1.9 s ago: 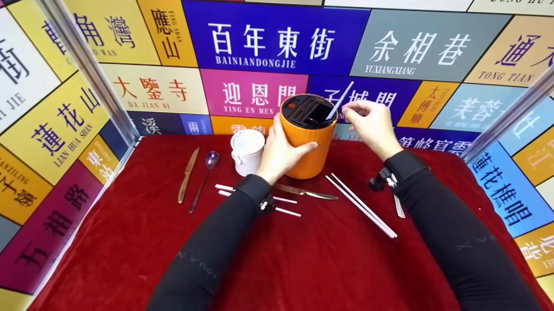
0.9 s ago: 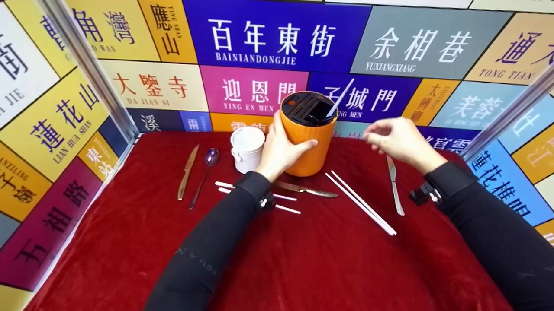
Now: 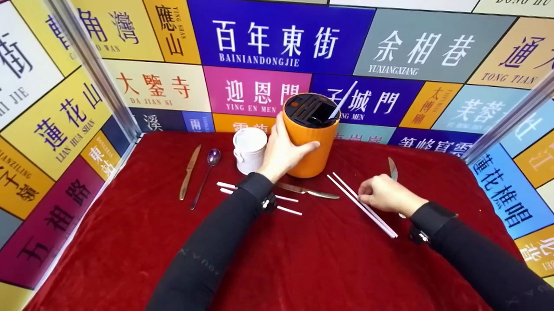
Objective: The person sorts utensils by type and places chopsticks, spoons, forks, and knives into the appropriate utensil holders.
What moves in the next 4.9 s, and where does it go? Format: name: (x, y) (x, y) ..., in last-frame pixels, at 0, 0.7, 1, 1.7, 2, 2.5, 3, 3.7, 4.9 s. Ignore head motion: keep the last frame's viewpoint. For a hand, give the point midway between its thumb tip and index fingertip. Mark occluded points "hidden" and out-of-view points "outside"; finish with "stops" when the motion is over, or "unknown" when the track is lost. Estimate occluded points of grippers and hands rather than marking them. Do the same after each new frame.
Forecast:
white chopstick: (365, 204) (365, 204) (365, 203) (368, 164) (370, 133) (384, 86) (393, 65) (386, 58) (354, 92)
right hand: (365, 195) (366, 196) (366, 195) (372, 161) (376, 134) (384, 92) (392, 68) (384, 60) (350, 99)

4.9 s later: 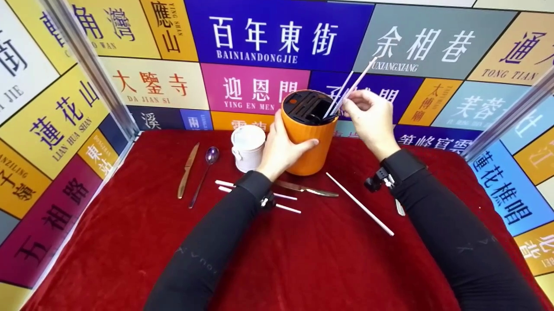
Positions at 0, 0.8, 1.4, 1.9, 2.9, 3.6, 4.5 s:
white chopstick: (352, 89) (345, 96) (339, 104) stops
right hand: (349, 96) (344, 103) (348, 106) (356, 110) (364, 149) (362, 189) (360, 190)

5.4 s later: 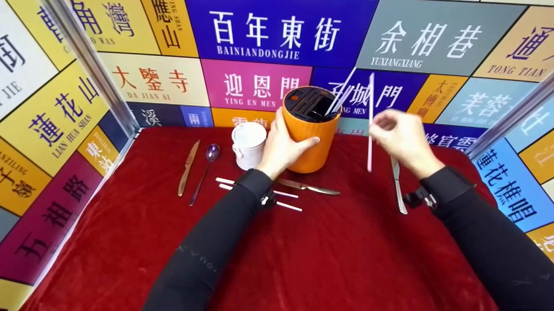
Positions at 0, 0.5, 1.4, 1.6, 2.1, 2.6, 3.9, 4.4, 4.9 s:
white chopstick: (370, 123) (391, 67) (386, 62) (382, 65) (362, 80) (352, 90) (339, 94) stops
right hand: (376, 123) (389, 72) (385, 62) (379, 66) (361, 81) (349, 97) (358, 119) (382, 135) (404, 180)

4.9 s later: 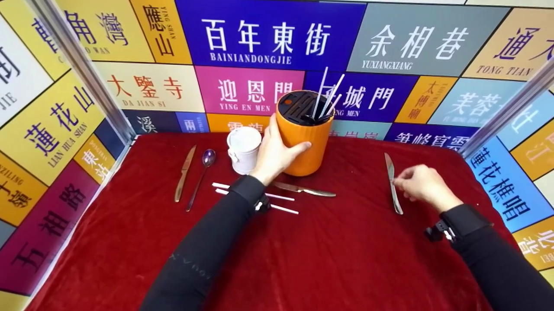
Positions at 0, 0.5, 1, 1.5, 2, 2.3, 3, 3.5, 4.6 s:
silver table knife: (393, 183) (391, 184) (391, 185) (394, 184) (394, 182) (394, 181) (398, 174) (376, 145) (264, 114)
left hand: (298, 123) (292, 127) (252, 126) (247, 141) (246, 145) stops
right hand: (399, 180) (398, 196) (397, 196) (398, 197) (399, 196) (402, 196) (405, 187) (376, 163) (268, 134)

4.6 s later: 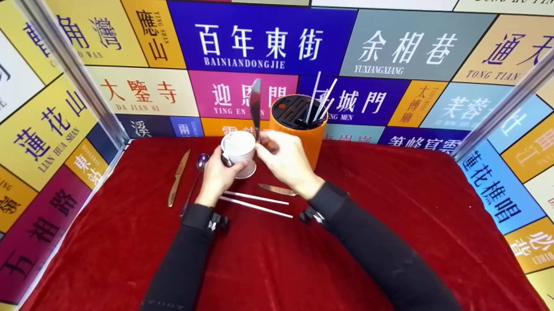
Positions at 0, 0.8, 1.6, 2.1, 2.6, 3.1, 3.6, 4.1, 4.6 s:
silver table knife: (256, 118) (242, 129) (240, 133) (236, 136) (229, 134) stops
right hand: (261, 138) (248, 137) (248, 142) (247, 145) (247, 144) (258, 149) (291, 177) (307, 191) (307, 193)

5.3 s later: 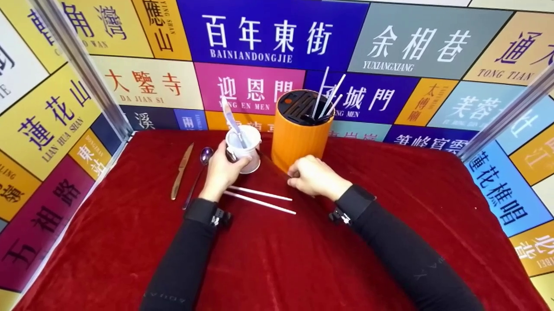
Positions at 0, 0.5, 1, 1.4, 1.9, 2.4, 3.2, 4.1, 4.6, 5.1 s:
shiny metal table knife: (287, 173) (269, 130) (260, 102) (253, 105) (250, 120) (244, 130) (242, 130) (232, 126) stops
right hand: (293, 176) (276, 137) (263, 108) (257, 109) (253, 122) (250, 137) (249, 140) (251, 134) (294, 121) (372, 103)

